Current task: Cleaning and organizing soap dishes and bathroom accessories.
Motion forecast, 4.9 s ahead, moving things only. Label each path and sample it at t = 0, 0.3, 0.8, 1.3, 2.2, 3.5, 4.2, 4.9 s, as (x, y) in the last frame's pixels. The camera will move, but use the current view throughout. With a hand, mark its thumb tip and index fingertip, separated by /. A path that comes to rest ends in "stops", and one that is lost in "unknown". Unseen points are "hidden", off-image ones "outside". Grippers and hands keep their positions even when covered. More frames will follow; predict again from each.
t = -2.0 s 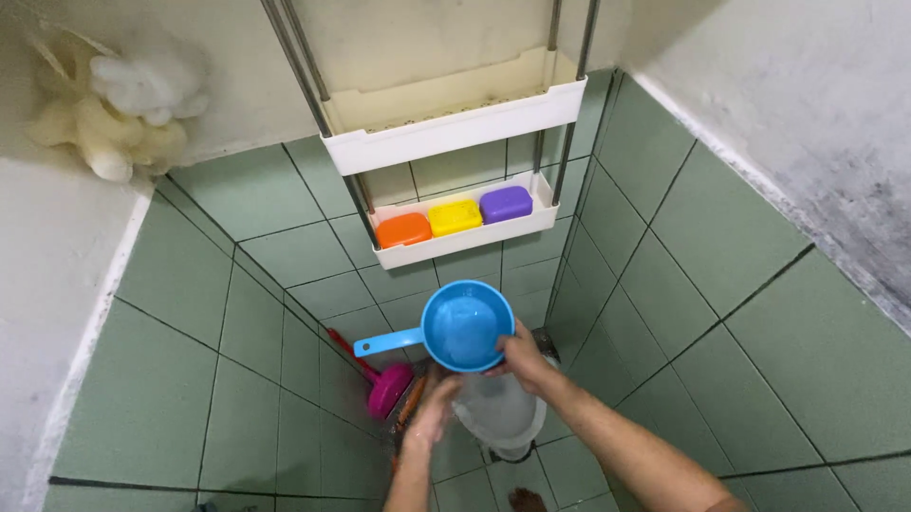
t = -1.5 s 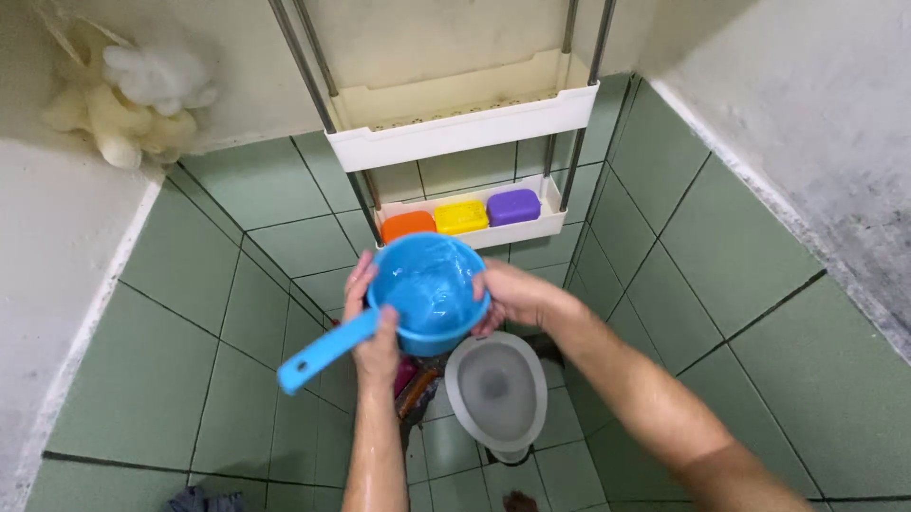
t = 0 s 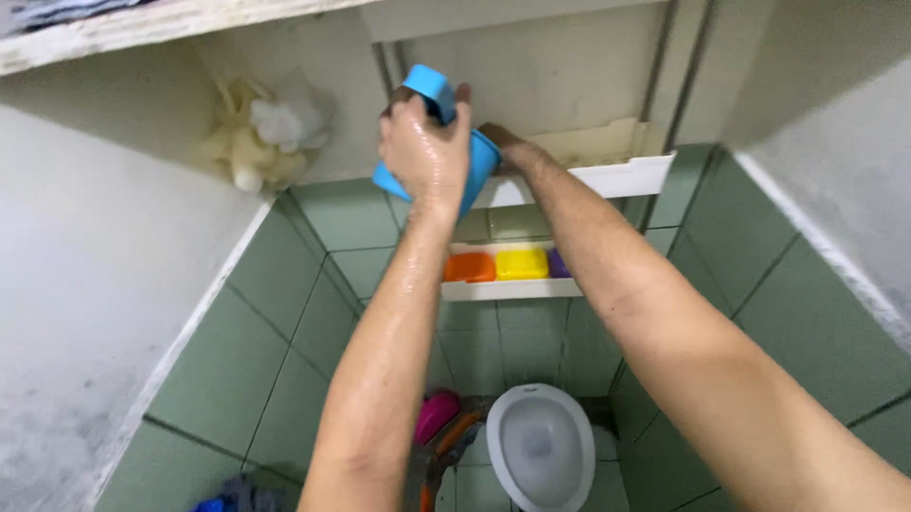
blue plastic water dipper: (458, 159) (449, 193) (531, 257) (487, 255) (456, 314) (442, 370) outside outside
left hand: (467, 94)/(431, 110) (415, 136)/(413, 163) (539, 194)/(512, 209) (454, 207)/(448, 223) (464, 343)/(474, 356) (447, 397)/(451, 407) outside outside
right hand: (473, 166)/(470, 156) (456, 119)/(449, 122) (521, 242)/(515, 251) (546, 237)/(542, 232) (483, 316)/(479, 283) (467, 406)/(438, 419) outside outside

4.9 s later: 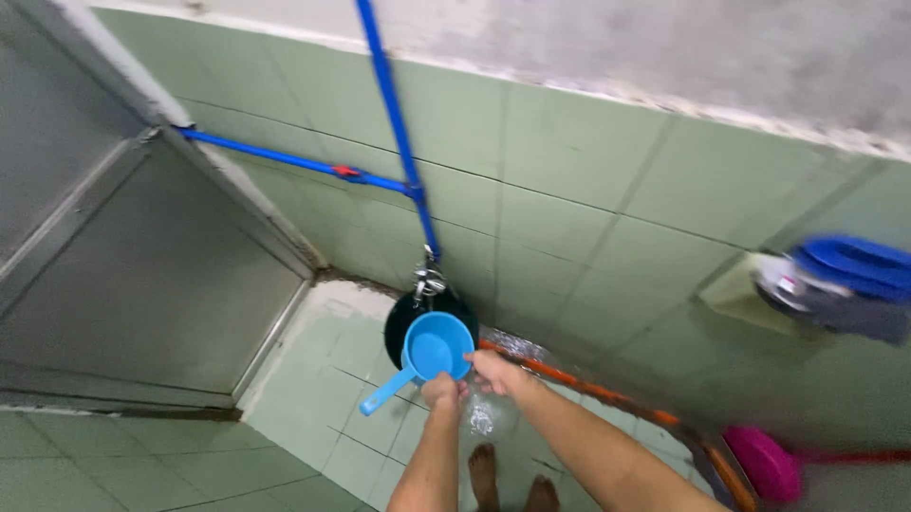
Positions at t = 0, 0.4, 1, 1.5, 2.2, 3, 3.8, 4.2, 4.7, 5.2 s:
blue plastic water dipper: (436, 348) (409, 343) (423, 357) hidden hidden hidden hidden hidden hidden hidden
left hand: (443, 370)/(451, 372) (417, 358)/(422, 366) (516, 342)/(520, 345) (782, 447)/(784, 454) outside outside unknown
right hand: (463, 354)/(461, 360) (441, 343)/(445, 341) (521, 327)/(519, 321) (795, 440)/(794, 423) outside outside unknown

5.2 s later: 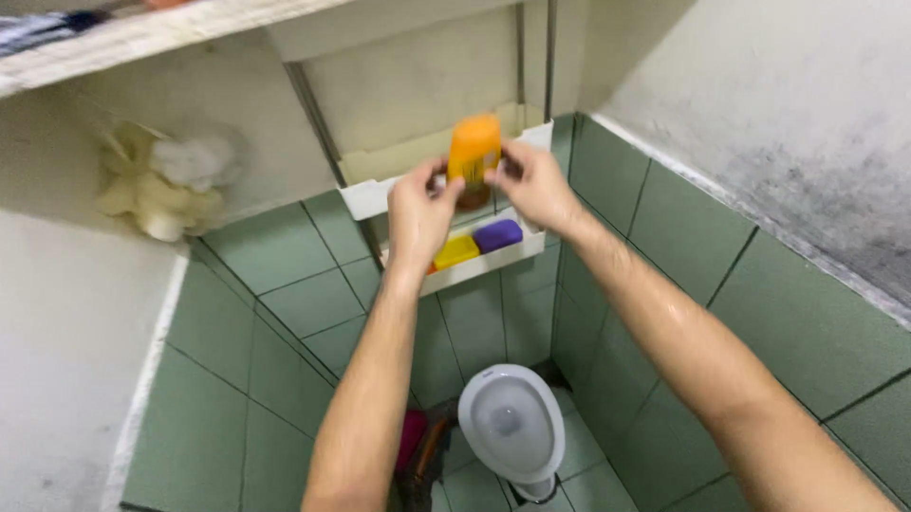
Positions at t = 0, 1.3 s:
yellow-orange shampoo bottle: (474, 161) (487, 138)
left hand: (460, 182)/(448, 158) (483, 144)/(480, 139)
right hand: (487, 181)/(484, 151) (497, 148)/(503, 137)

